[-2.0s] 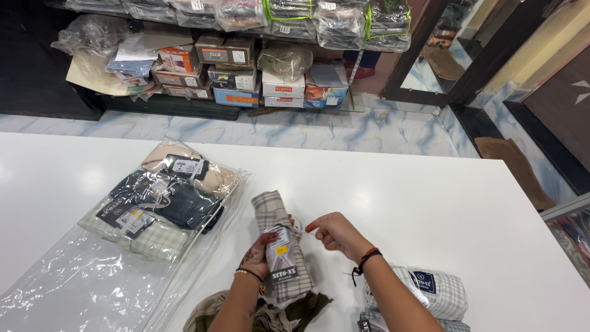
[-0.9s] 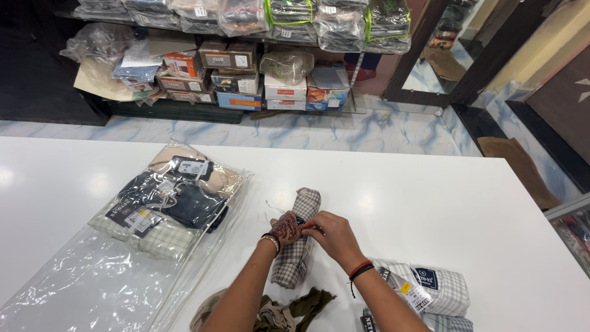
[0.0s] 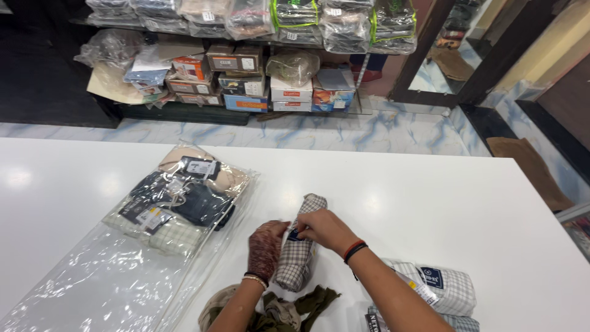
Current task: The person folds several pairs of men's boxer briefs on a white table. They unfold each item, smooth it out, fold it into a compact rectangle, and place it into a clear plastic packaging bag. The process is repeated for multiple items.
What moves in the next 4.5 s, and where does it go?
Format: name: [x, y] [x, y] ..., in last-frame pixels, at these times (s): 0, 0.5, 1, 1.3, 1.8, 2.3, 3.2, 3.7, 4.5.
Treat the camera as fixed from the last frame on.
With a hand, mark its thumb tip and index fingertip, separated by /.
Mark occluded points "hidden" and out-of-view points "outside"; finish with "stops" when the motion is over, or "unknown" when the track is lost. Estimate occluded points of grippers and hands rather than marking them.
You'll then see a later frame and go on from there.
left hand: [283, 229]/[289, 220] [299, 232]/[296, 225] [305, 235]/[300, 231] [302, 234]/[302, 231] [302, 234]/[301, 229] [298, 235]/[301, 226] [301, 231]/[298, 240] [297, 235]/[294, 234] [316, 229]/[313, 225]
right hand: [300, 234]/[302, 229] [301, 222]/[299, 218] [302, 226]/[303, 220] [307, 235]/[305, 221] [311, 230]/[309, 225] [308, 237]/[308, 231] [306, 237]/[314, 241] [320, 238]/[321, 238] [319, 235]/[319, 235]

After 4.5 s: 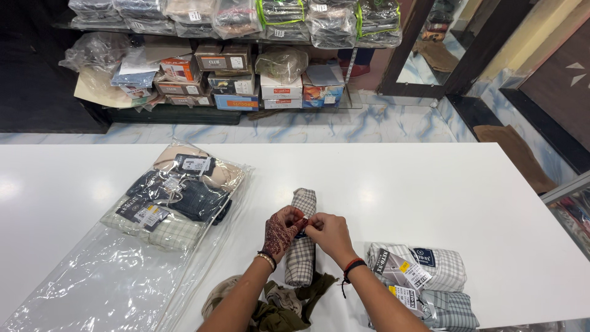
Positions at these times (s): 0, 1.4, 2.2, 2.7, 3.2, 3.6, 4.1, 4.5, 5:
left hand: [306, 220]/[304, 217] [298, 228]/[298, 221] [289, 225]/[289, 221] [285, 222]/[283, 223] [283, 221]/[279, 221] [285, 221]/[280, 224] [288, 227]/[287, 230] [284, 225]/[286, 226] [287, 216]/[279, 215]
right hand: [309, 226]/[309, 226] [305, 222]/[305, 216] [293, 225]/[289, 217] [290, 226]/[285, 217] [286, 224]/[283, 220] [293, 224]/[294, 223] [294, 232]/[296, 228] [298, 227]/[300, 228] [298, 224]/[310, 211]

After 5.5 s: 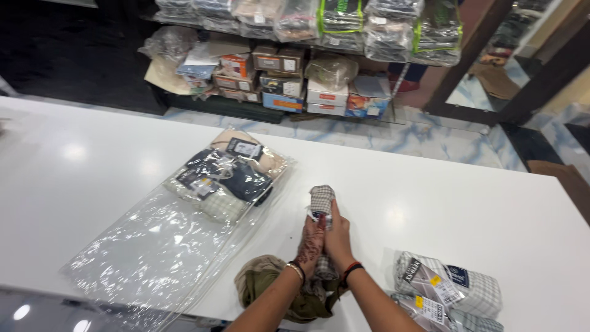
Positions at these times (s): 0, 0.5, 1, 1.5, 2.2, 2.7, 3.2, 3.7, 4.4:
beige checked rolled boxers: [322, 231] [297, 232] [289, 220] [279, 219] [297, 223] [273, 213] [228, 186] [197, 188] [201, 193]
left hand: [320, 218]/[311, 215] [284, 204]/[280, 203] [279, 199]/[281, 197] [250, 189]/[261, 190] [249, 209]/[246, 191] [240, 187]/[239, 170] [242, 181]/[241, 164] [239, 193]/[239, 179] [214, 203]/[185, 189]
right hand: [323, 222]/[332, 197] [296, 233]/[297, 196] [291, 253]/[291, 199] [289, 260]/[291, 213] [319, 254]/[312, 211] [299, 230]/[286, 194] [256, 204]/[255, 175] [233, 207]/[234, 186] [219, 219]/[217, 195]

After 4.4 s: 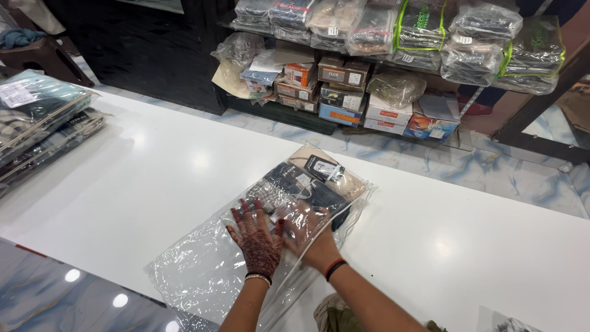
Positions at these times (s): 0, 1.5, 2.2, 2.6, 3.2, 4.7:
beige checked rolled boxers: [279, 210] [293, 211] [333, 224] stops
white checked rolled boxers: [516, 327] [516, 327] [516, 327] [516, 327] [516, 327] outside
clear plastic bag of boxers: [258, 237] [264, 233] [257, 238] [287, 247] [290, 239] [291, 234]
left hand: [281, 218]/[255, 198] [318, 237]/[309, 205] [315, 265]/[319, 230] [341, 290]/[350, 252] [362, 271]/[351, 241] outside/[482, 309]
right hand: [285, 236]/[286, 211] [317, 241]/[328, 212] [327, 264]/[331, 243] [368, 268]/[367, 263] [435, 316]/[428, 294] outside/[523, 319]

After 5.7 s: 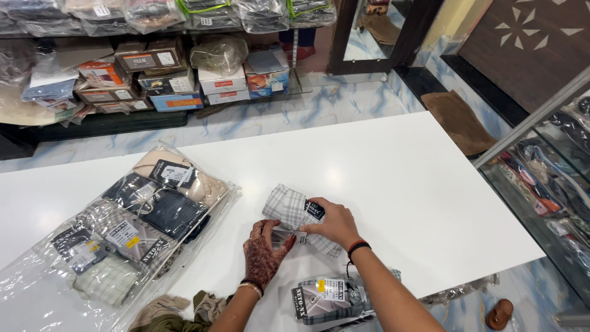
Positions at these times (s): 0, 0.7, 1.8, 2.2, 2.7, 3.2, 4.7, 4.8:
white checked rolled boxers: [306, 219] [290, 222] [294, 218] [297, 217] [297, 215] [299, 212] [292, 215] [291, 214]
left hand: [290, 239]/[276, 226] [260, 229]/[265, 225] [282, 228]/[282, 229] [282, 232]/[286, 234] [287, 228]/[285, 228] [262, 215]/[265, 226] [284, 219]/[280, 207] [286, 218]/[282, 208]
right hand: [302, 232]/[311, 203] [298, 213]/[296, 214] [292, 219]/[301, 200] [294, 218]/[303, 201] [296, 215]/[301, 204] [303, 207]/[310, 194] [293, 219]/[299, 200] [294, 218]/[299, 200]

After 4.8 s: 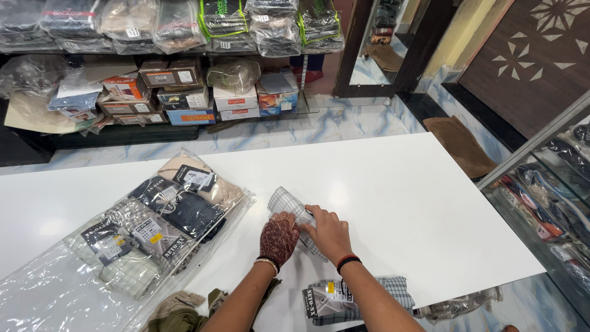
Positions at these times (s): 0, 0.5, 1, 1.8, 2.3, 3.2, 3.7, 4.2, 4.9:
left hand: [295, 227]/[291, 217] [286, 216]/[291, 222] [299, 234]/[288, 231] [295, 227]/[298, 231] [294, 219]/[296, 231] [291, 227]/[292, 221] [293, 226]/[295, 222] [288, 225]/[283, 222] [288, 226]/[289, 229]
right hand: [303, 226]/[308, 209] [302, 225]/[306, 210] [303, 224]/[310, 209] [302, 225]/[308, 211] [302, 226]/[307, 211] [301, 218]/[298, 216] stops

